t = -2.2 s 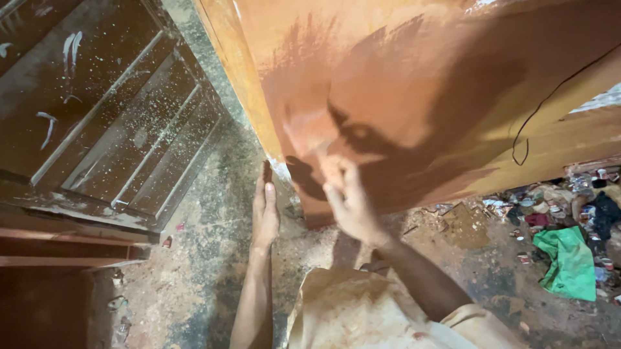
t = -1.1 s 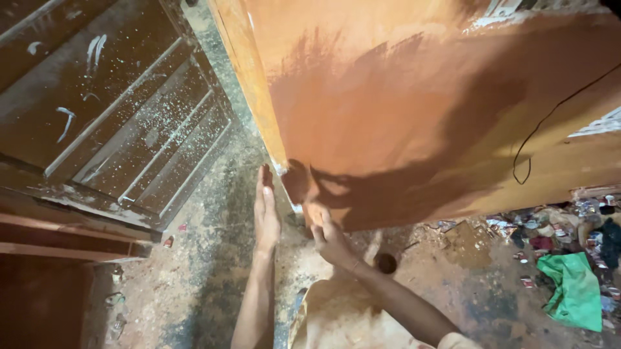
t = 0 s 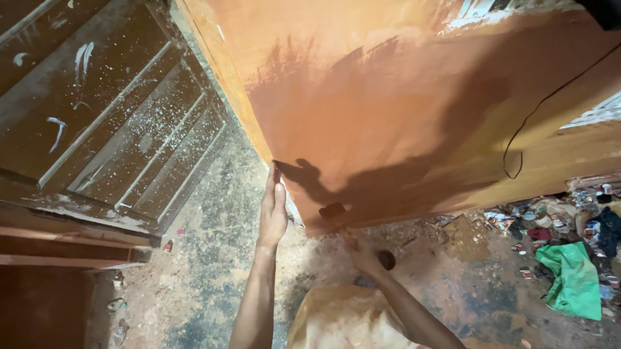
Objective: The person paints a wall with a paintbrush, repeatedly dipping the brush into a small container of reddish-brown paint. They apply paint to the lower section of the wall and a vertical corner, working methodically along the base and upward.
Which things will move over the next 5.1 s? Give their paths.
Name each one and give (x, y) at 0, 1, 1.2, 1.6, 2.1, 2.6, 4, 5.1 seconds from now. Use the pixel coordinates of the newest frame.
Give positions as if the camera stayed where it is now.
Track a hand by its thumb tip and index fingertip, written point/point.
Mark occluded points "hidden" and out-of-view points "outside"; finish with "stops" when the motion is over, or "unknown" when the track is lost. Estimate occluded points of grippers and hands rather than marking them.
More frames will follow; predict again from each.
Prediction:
wide paintbrush: (337, 219) (355, 196) (374, 197) (465, 148) (388, 206) (314, 223) (472, 184) (416, 186)
left hand: (280, 183)/(273, 163) (276, 175)/(273, 160) (278, 174)/(277, 162) (279, 172)/(276, 161) (278, 170)/(275, 161) (273, 170)/(274, 165) (278, 175)/(275, 166) (279, 180)/(278, 168)
right hand: (345, 240)/(344, 226) (363, 224)/(365, 211) (378, 223)/(382, 208) (448, 197)/(465, 175) (392, 225)/(393, 214) (328, 231)/(332, 212) (454, 207)/(468, 192) (407, 216)/(417, 200)

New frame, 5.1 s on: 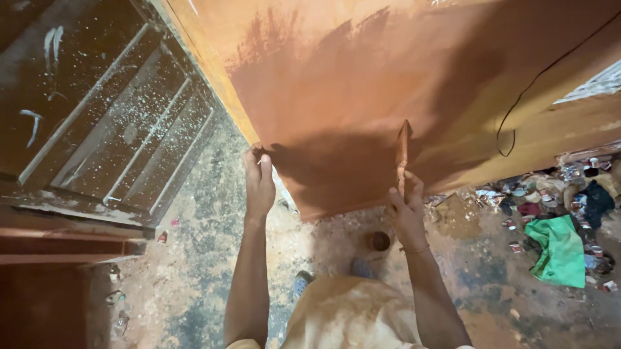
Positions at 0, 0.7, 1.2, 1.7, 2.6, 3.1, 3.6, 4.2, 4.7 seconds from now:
wide paintbrush: (402, 160) (407, 188) (338, 206) (319, 204) (302, 211) (311, 199) (326, 189) (333, 210) (318, 203)
left hand: (266, 157)/(265, 146) (269, 161)/(267, 150) (237, 172)/(223, 140) (260, 190)/(257, 170) (271, 192)/(258, 175) (269, 192)/(258, 174) stops
right hand: (393, 190)/(403, 174) (392, 220)/(401, 205) (334, 234)/(343, 217) (320, 232)/(326, 216) (305, 232)/(307, 220) (318, 223)/(318, 208) (327, 212)/(329, 202) (335, 234)/(339, 220) (323, 226)/(326, 210)

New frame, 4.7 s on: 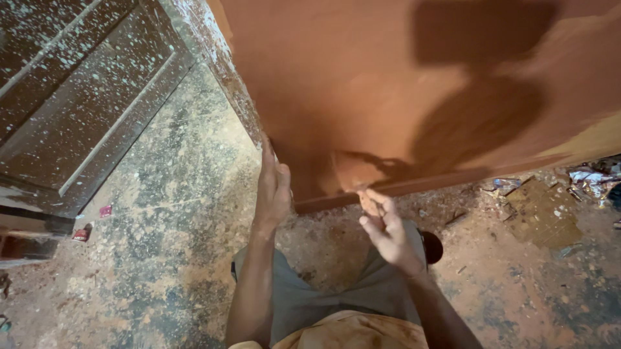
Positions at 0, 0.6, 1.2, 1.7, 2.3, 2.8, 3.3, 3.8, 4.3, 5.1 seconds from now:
wide paintbrush: (356, 182) (349, 190) (332, 173) (497, 151) (336, 192) (325, 167) (373, 150) (364, 195) (454, 114) (509, 105)
right hand: (365, 218)/(368, 193) (362, 215)/(366, 200) (344, 205)/(345, 191) (477, 175)/(478, 165) (346, 219)/(343, 195) (336, 213)/(335, 186) (389, 205)/(385, 173) (368, 222)/(369, 202) (449, 176)/(455, 144) (503, 169)/(515, 133)

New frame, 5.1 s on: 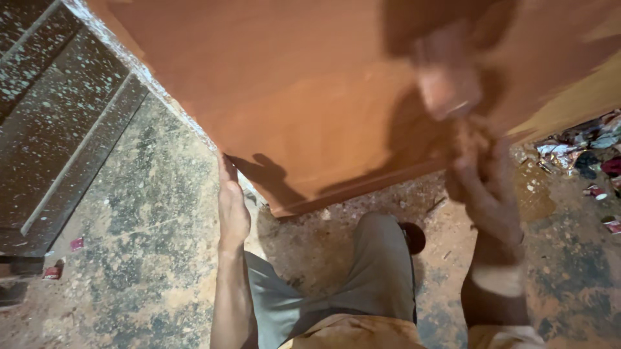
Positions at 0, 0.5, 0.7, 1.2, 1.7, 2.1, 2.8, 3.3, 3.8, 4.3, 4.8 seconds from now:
wide paintbrush: (453, 97) (421, 172) (460, 143) (330, 165) (427, 145) (350, 135) (317, 162) (303, 210) (305, 175) (325, 205) (386, 125)
right hand: (457, 160)/(463, 123) (431, 196)/(431, 188) (455, 172)/(448, 166) (354, 211)/(352, 189) (425, 161)/(426, 149) (364, 201)/(364, 170) (346, 216)/(339, 182) (316, 240)/(314, 223) (328, 222)/(324, 193) (332, 229)/(334, 212) (393, 186)/(394, 157)

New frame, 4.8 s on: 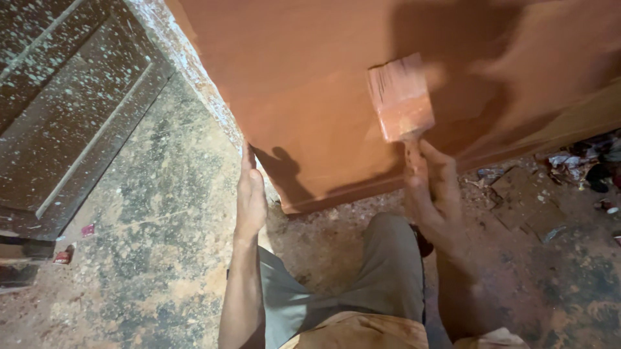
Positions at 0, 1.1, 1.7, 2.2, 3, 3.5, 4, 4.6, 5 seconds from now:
wide paintbrush: (407, 121) (408, 165) (344, 179) (474, 154) (424, 171) (291, 212) (424, 159) (401, 155) (353, 160)
right hand: (410, 182)/(413, 154) (411, 190)/(412, 172) (348, 208)/(350, 197) (457, 180)/(458, 167) (417, 193)/(422, 183) (303, 234)/(303, 222) (403, 192)/(418, 173) (416, 185)/(413, 170) (356, 189)/(354, 176)

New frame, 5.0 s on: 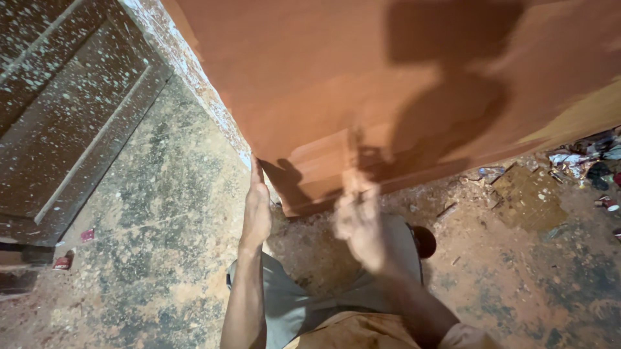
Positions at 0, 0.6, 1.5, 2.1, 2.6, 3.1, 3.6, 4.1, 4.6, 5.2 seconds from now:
wide paintbrush: (351, 163) (496, 127) (358, 131) (318, 216) (317, 149) (343, 210) (378, 127) (374, 181) (400, 145) (444, 126)
left hand: (259, 183)/(254, 156) (253, 186)/(254, 157) (252, 183)/(252, 154) (248, 184)/(250, 155) (250, 184)/(254, 155) (259, 182)/(254, 156) (256, 181)/(249, 155) (255, 181)/(246, 154) (254, 180)/(243, 155) (254, 177)/(239, 153)
right hand: (355, 192)/(352, 179) (461, 171)/(482, 147) (373, 208)/(369, 168) (317, 238)/(316, 224) (338, 218)/(332, 180) (342, 233)/(340, 217) (387, 190)/(387, 165) (382, 208)/(379, 194) (404, 187)/(404, 170) (463, 171)/(458, 146)

